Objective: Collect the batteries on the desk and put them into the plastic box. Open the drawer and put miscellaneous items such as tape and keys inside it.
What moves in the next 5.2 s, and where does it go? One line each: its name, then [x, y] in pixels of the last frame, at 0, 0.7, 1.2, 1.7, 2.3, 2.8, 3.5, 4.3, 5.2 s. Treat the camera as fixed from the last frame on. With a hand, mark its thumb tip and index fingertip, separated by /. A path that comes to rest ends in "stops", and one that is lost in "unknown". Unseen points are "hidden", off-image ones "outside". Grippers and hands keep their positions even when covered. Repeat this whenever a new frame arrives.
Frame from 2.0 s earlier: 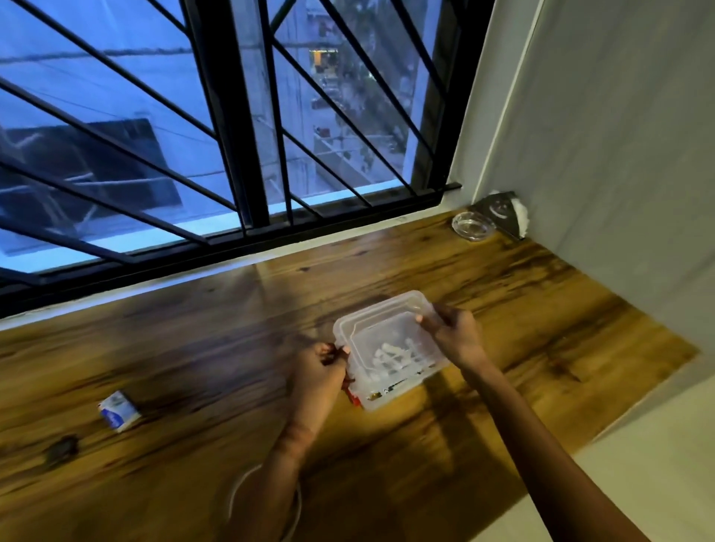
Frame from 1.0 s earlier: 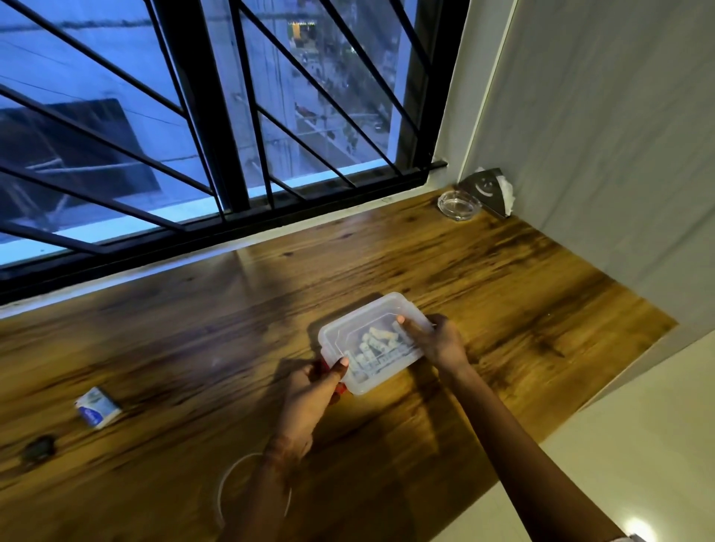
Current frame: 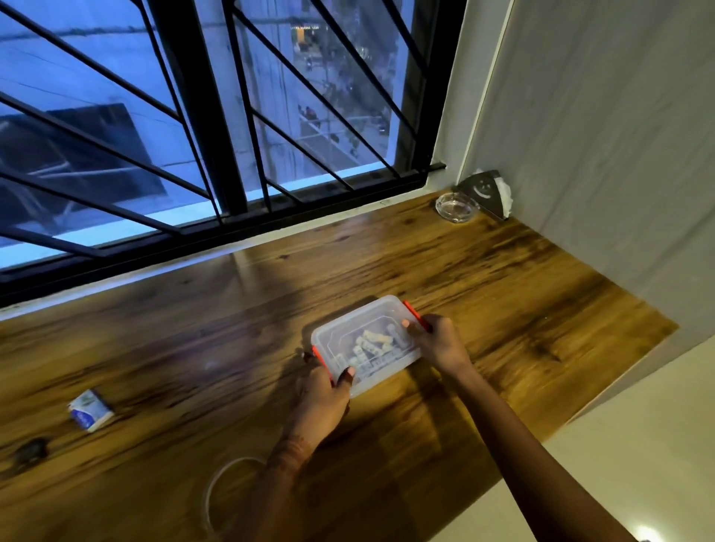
clear plastic box with red latches: [368, 350] [507, 261] [527, 249] [544, 239] [538, 232] stops
translucent plastic lid: [365, 342] [504, 252] [526, 241] [546, 231] [540, 223] stops
left hand: [357, 363]/[347, 372] [468, 271]/[453, 272] [473, 274]/[466, 273] [464, 275]/[457, 273] [426, 316]/[420, 314] [274, 498]/[280, 484] outside outside outside
right hand: [402, 318]/[408, 332] [543, 262]/[543, 278] unknown

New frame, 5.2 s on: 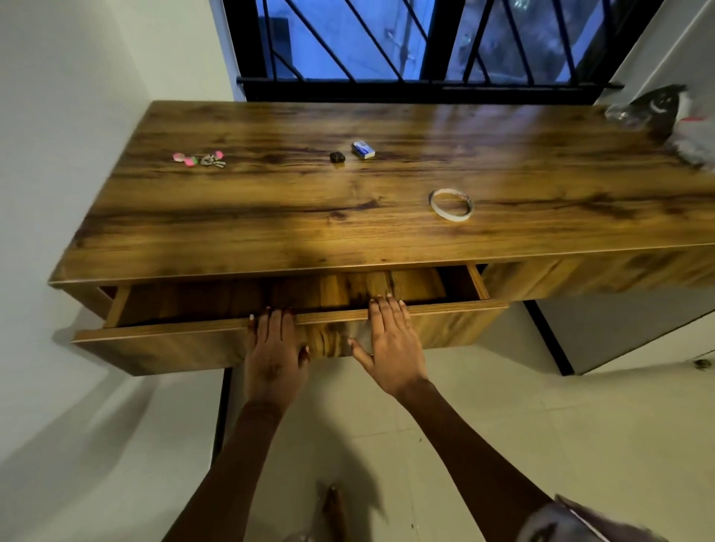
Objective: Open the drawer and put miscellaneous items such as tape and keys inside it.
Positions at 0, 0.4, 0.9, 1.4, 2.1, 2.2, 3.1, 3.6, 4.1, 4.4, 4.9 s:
wooden drawer: [296, 318] [302, 325] [303, 342] [304, 354] [329, 389] stops
thin white tape roll: [451, 204] [451, 204] [451, 204] [451, 204] [451, 204] [451, 204] [441, 209] [433, 276] [424, 351] stops
left hand: [302, 364]/[286, 326] [319, 425]/[285, 362] outside/[288, 477] outside [334, 479]/[269, 405] [331, 422]/[270, 356] [320, 253]/[302, 221] [315, 257]/[300, 226] [330, 252]/[288, 210] [321, 220]/[289, 188] [337, 162]/[326, 139]
right hand: [351, 337]/[378, 312] [357, 414]/[385, 362] [373, 534]/[400, 461] outside [406, 421]/[426, 377] [416, 355]/[436, 321] [435, 223]/[438, 217] unknown

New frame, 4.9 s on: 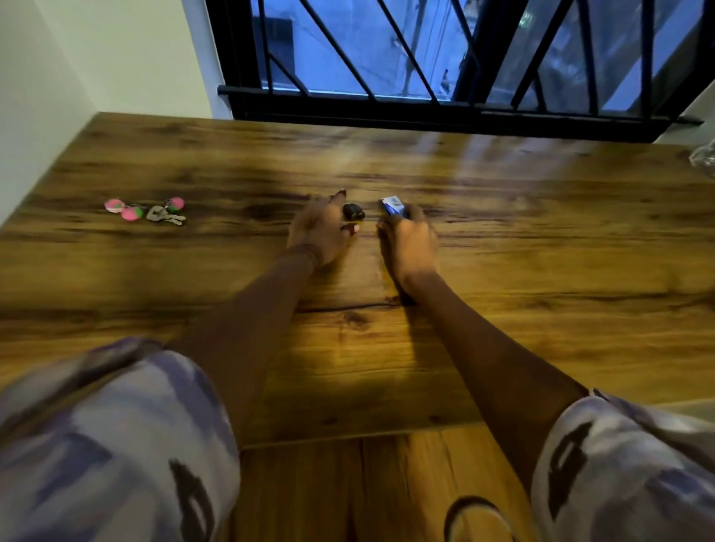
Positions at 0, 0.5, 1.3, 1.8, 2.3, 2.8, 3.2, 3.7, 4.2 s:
small blue and white box: [394, 208] [409, 249] outside outside stops
small black object: [353, 212] [366, 251] outside outside stops
keys with pink keychain: [147, 211] [147, 211] [147, 211] [147, 211] [147, 211] [131, 209] [116, 231] outside outside
left hand: [355, 222]/[339, 186] [369, 256]/[358, 239] outside outside [53, 366]/[51, 324] [107, 296]/[83, 250] [94, 301]/[75, 260] outside outside
right hand: [385, 223]/[388, 218] [411, 274]/[398, 266] outside outside [138, 347]/[160, 322] [153, 223]/[162, 201] [144, 224]/[157, 224] outside outside

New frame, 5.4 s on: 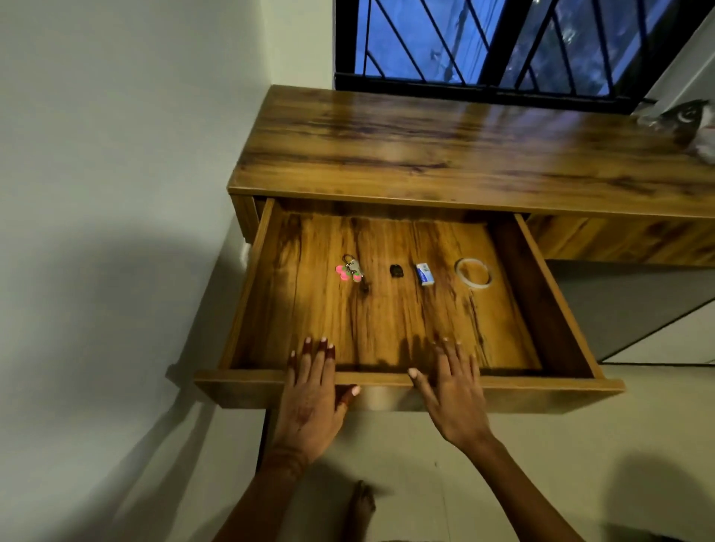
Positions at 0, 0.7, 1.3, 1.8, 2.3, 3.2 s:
wooden drawer: [402, 307] [399, 295] [386, 268] [380, 253] [370, 243] [430, 212]
left hand: [352, 377]/[326, 368] [335, 379]/[325, 322] [343, 246]/[329, 229] [337, 233]/[331, 186] [334, 222]/[329, 190] [463, 167]/[430, 156]
right hand: [411, 367]/[431, 342] [413, 333]/[435, 311] [401, 259]/[422, 219] [401, 245]/[416, 193] [402, 216]/[412, 197] [463, 169]/[472, 158]

